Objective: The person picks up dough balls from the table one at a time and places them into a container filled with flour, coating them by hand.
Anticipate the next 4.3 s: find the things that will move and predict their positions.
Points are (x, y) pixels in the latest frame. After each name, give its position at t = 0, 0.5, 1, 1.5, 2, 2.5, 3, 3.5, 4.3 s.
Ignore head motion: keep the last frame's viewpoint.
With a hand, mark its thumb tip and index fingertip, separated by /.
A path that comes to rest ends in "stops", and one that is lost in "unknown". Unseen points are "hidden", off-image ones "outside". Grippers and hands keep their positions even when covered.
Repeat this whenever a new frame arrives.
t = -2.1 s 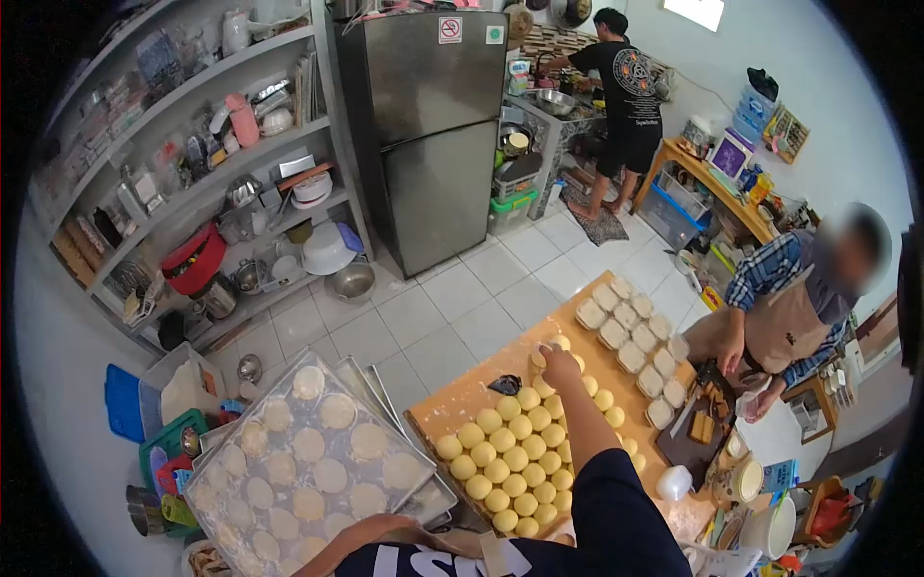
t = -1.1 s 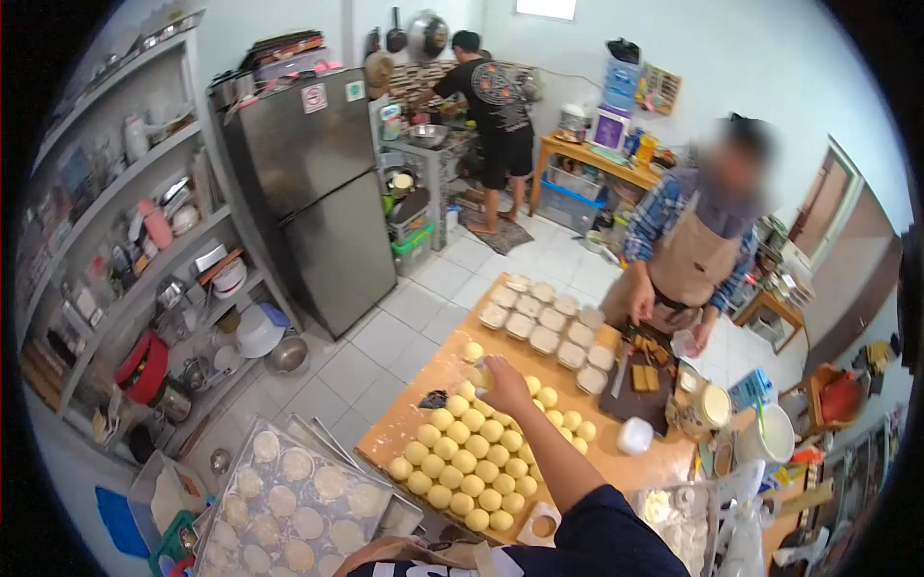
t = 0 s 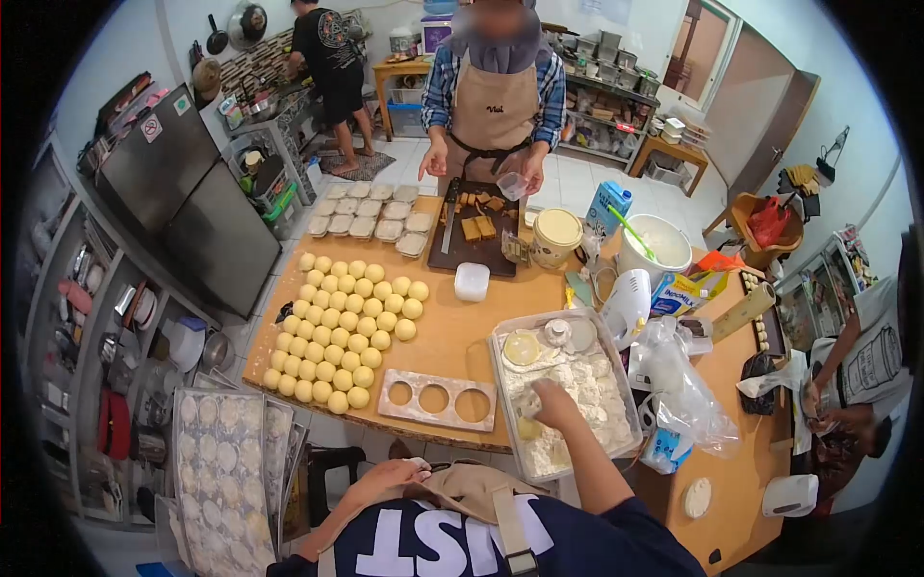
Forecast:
left hand: (421, 472)/(424, 473) (436, 484)/(431, 480) (455, 482)/(452, 476) (449, 487)/(445, 483) (446, 487)/(447, 482) (443, 487)/(444, 482) (449, 486)/(443, 483) (442, 483)/(440, 487) (437, 486)/(435, 487)
right hand: (535, 414)/(530, 387) (536, 419)/(528, 407) (551, 449)/(543, 435) (555, 450)/(546, 435) (570, 453)/(564, 440) (586, 446)/(577, 439) (579, 452)/(573, 447) (544, 459)/(534, 454) (536, 409)/(524, 398)

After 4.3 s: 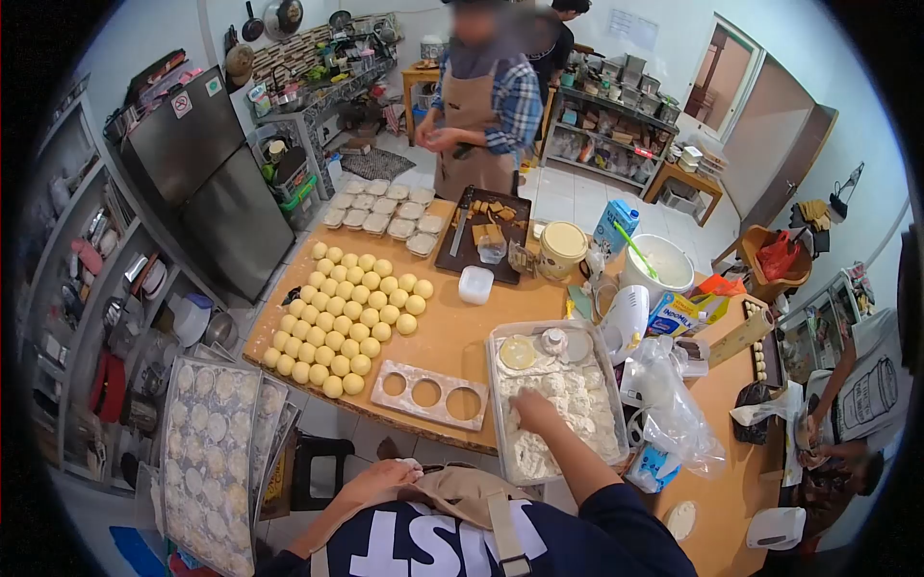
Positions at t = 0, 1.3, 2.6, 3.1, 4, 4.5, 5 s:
yellow dough ball: (319, 251) (319, 251) (319, 251) (319, 251) (316, 254) (311, 238) (465, 342)
left hand: (418, 475)/(417, 477) (420, 474)/(415, 474) (417, 467)/(415, 465) (335, 427)/(336, 429) (261, 409)/(270, 406) (283, 431)/(291, 423) (339, 436)/(347, 429)
right hand: (525, 413)/(514, 402) (530, 404)/(523, 393) (518, 420)/(519, 408) (420, 323)/(421, 303) (322, 260)/(313, 248) (314, 246)/(309, 228) (464, 357)/(465, 327)

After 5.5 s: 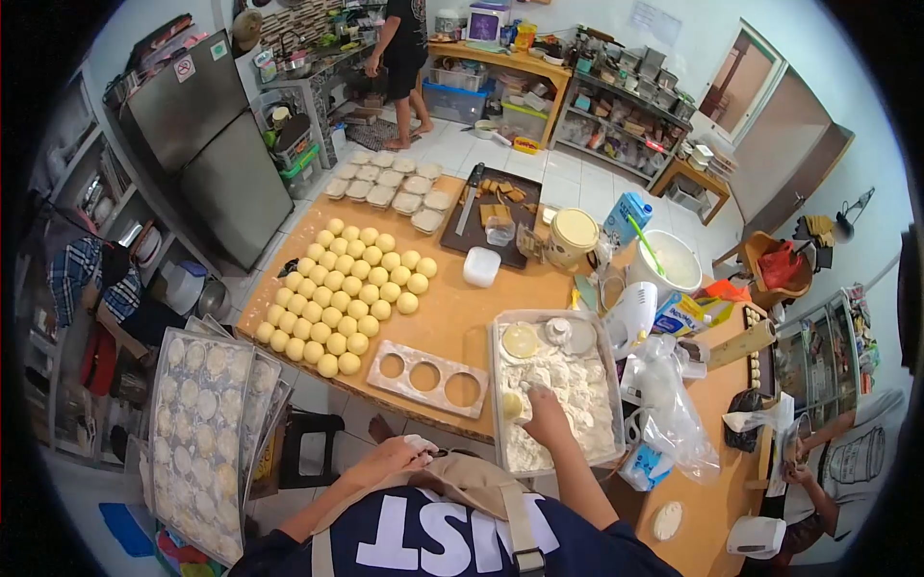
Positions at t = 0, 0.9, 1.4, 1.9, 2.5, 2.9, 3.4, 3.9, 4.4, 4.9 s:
left hand: (427, 461)/(432, 451) (430, 470)/(434, 459) (431, 467)/(434, 457) (427, 467)/(431, 456) (417, 462)/(420, 452) (371, 427)/(375, 418) (325, 398)/(332, 390) (312, 396)/(321, 391) (296, 401)/(303, 395) (256, 426)/(260, 419)
right hand: (525, 422)/(526, 397) (513, 424)/(506, 407) (532, 383)/(532, 362) (541, 383)/(537, 372) (520, 423)/(518, 409) (517, 448)/(520, 435) (538, 380)/(538, 368) (611, 364)/(616, 360) (323, 311)/(320, 293) (262, 338)/(254, 334)

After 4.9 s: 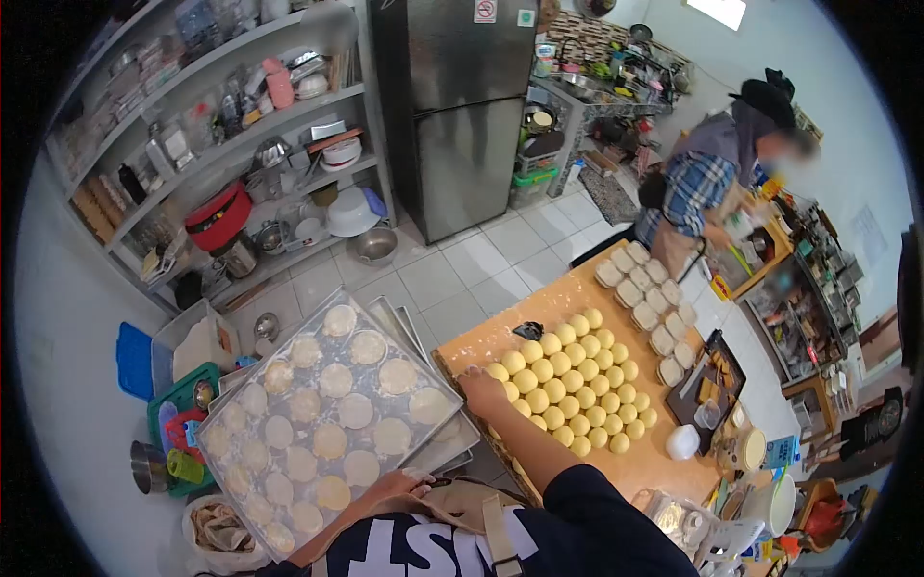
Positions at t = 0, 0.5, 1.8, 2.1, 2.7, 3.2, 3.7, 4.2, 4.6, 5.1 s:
yellow dough ball: (474, 384) (474, 376) (634, 565) (634, 565) (643, 565) outside outside hidden hidden hidden
left hand: (427, 492)/(431, 481) (419, 496)/(422, 484) outside outside outside outside outside outside outside outside
right hand: (472, 393)/(462, 381) (471, 389)/(464, 373) outside outside (623, 574)/(634, 564) outside outside outside/(652, 570) outside/(655, 565) outside

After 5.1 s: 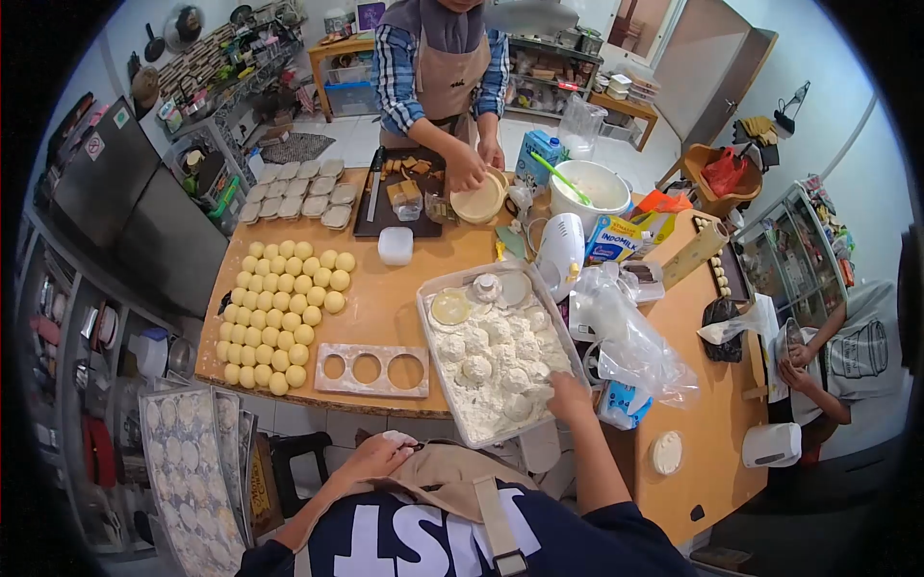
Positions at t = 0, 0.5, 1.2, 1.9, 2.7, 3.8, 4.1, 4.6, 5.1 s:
left hand: (410, 452)/(414, 443) (406, 453)/(412, 444) (398, 458)/(403, 448) (398, 457)/(402, 448) (394, 458)/(398, 448) (396, 456)/(399, 447) (404, 457)/(407, 448) (393, 460)/(397, 452) (370, 451)/(372, 441)
right hand: (555, 396)/(550, 382) (512, 421)/(517, 399) (483, 429)/(487, 401) (480, 424)/(469, 404) (472, 375)/(472, 350) (524, 358)/(523, 344) (499, 395)/(490, 381) (487, 412)/(477, 394) (531, 393)/(526, 373)

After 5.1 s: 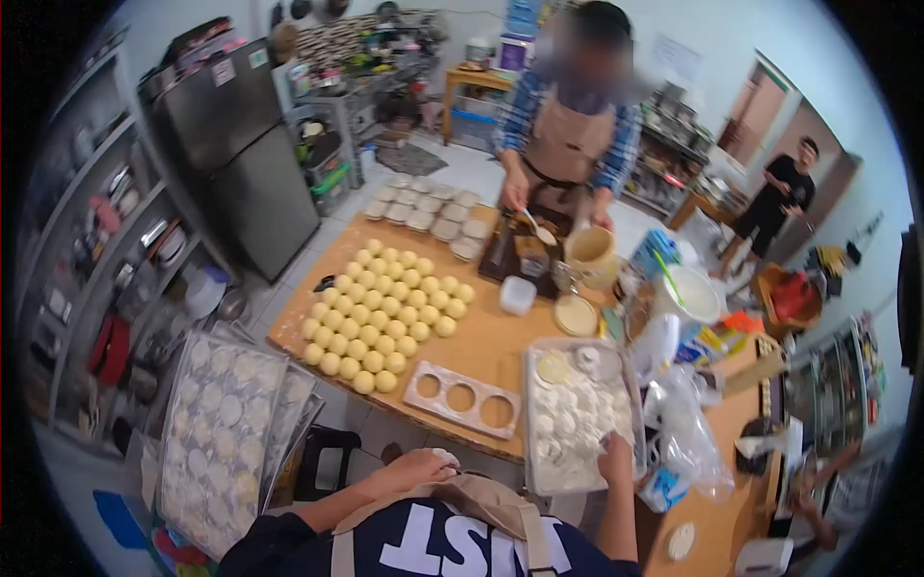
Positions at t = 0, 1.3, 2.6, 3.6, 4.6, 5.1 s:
yellow dough ball: (312, 330) (309, 328) (545, 401) (560, 455) hidden hidden
left hand: (452, 474)/(454, 465) (286, 426)/(294, 423) (386, 423)/(392, 418) (478, 475)/(477, 467) (487, 477)/(486, 468) (488, 485)/(487, 475)
right hand: (602, 459)/(603, 441) (308, 337)/(299, 328) (539, 408)/(545, 386) (543, 483)/(541, 465) (561, 469)/(556, 455) (559, 482)/(558, 461)

